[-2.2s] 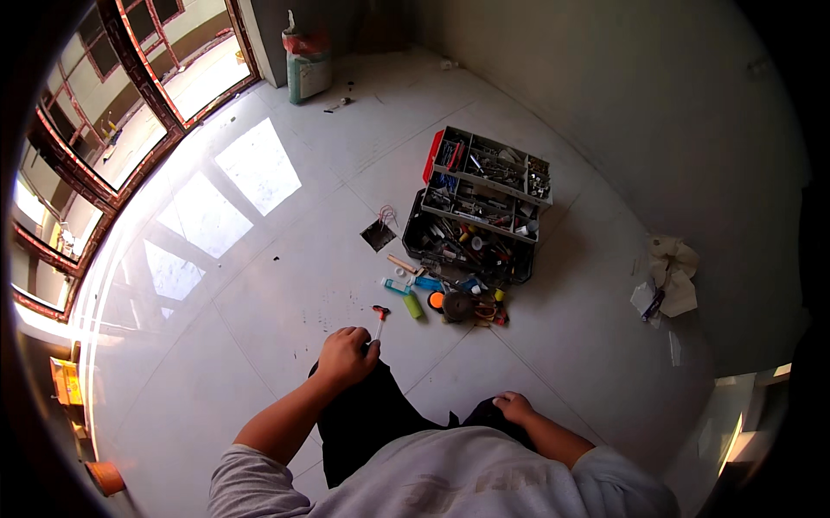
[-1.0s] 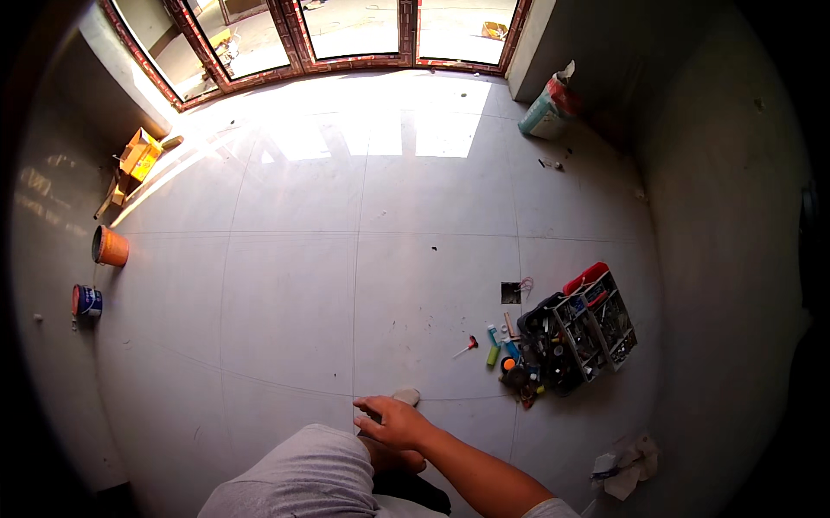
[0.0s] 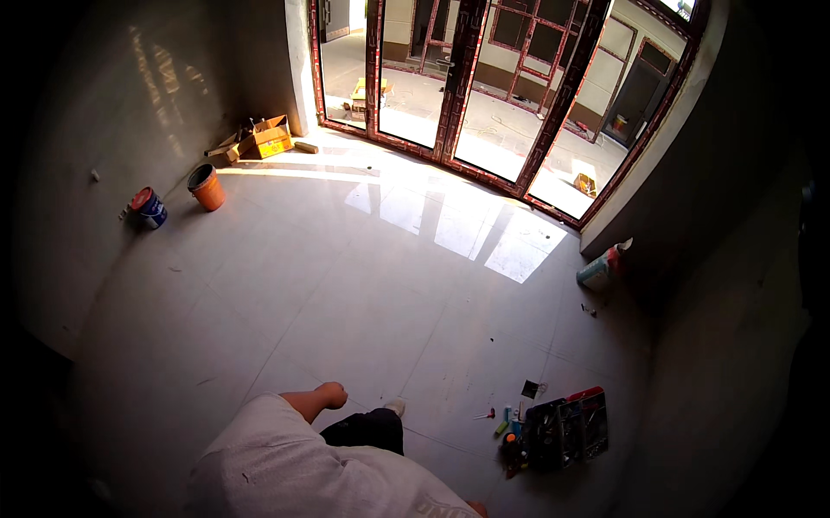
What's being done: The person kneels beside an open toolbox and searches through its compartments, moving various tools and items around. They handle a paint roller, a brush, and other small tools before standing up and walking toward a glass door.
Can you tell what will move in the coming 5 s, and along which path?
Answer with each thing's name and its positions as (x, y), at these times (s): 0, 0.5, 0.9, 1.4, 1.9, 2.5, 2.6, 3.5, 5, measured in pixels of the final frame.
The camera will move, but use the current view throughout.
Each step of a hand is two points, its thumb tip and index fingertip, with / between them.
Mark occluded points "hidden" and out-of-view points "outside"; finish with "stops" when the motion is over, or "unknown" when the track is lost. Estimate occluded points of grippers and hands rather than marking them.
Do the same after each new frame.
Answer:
left hand: (346, 395)/(341, 394) (312, 349)/(307, 350) (337, 266)/(332, 275) (321, 240)/(321, 245) (325, 209)/(324, 211) (359, 137)/(356, 140) (359, 131)/(356, 134) (354, 68)/(354, 72) (370, 87)/(369, 92)
right hand: (470, 492)/(466, 497) (497, 418)/(492, 424) (501, 362)/(501, 369) (488, 233)/(488, 235) (451, 186)/(454, 193) (447, 110)/(450, 115) (439, 80)/(441, 83) (434, 68)/(438, 73) (454, 89)/(454, 91)

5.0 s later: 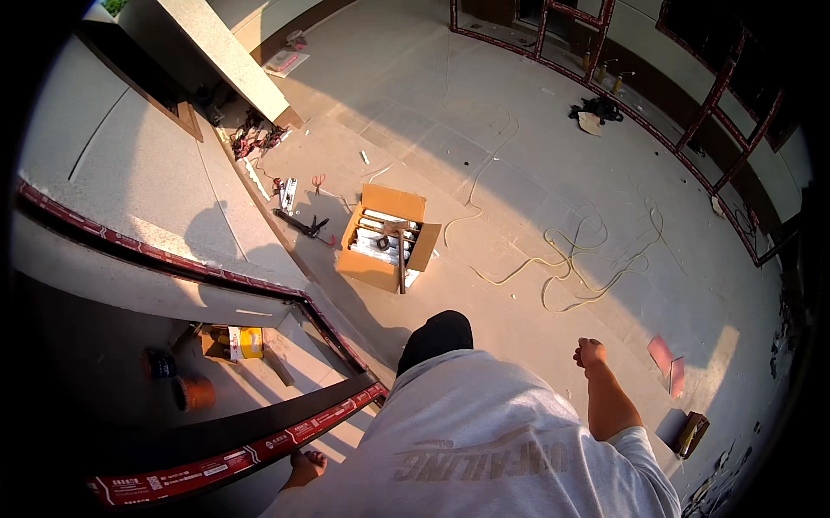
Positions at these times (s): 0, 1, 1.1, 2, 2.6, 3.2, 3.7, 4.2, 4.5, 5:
left hand: (313, 409)/(318, 409) (423, 248)/(424, 254) (436, 267)/(437, 272) (409, 191)/(413, 203) (516, 160)/(516, 166) (501, 144)/(504, 151) (592, 154)/(596, 156) (571, 155)/(572, 154) (570, 162)/(573, 162) (557, 165)/(560, 165)
right hand: (578, 338)/(576, 343) (578, 220)/(579, 224) (583, 212)/(583, 216) (471, 87)/(474, 86) (455, 94)/(455, 92) (448, 98)/(449, 98) (467, 104)/(466, 106) (469, 105)/(469, 105) (479, 89)/(475, 92) (485, 80)/(484, 81)

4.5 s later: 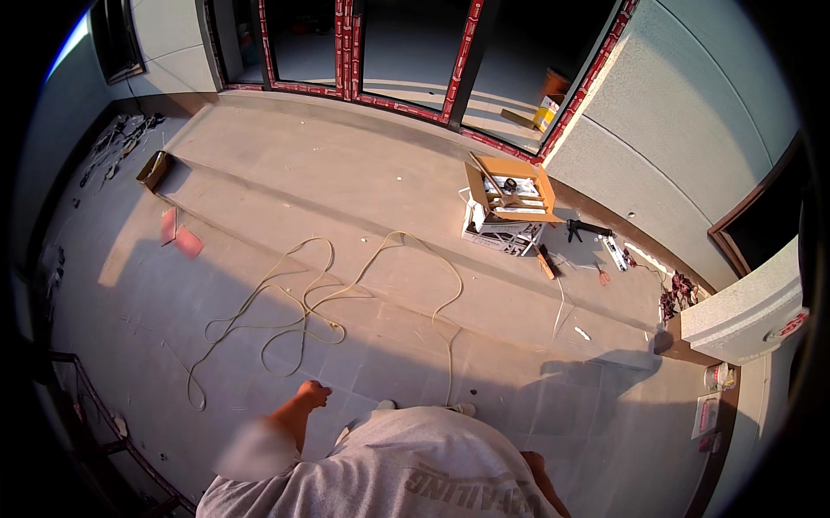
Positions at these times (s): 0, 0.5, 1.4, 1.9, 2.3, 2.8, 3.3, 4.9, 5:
left hand: (331, 390)/(326, 396) (350, 387)/(345, 392) (430, 419)/(425, 418) (490, 401)/(490, 399) (616, 398)/(617, 399) (639, 457)/(640, 456) (659, 468)/(659, 468) unknown
right hand: (513, 461)/(516, 457) (511, 482)/(511, 483) outside (530, 517)/(528, 517) outside outside outside outside outside

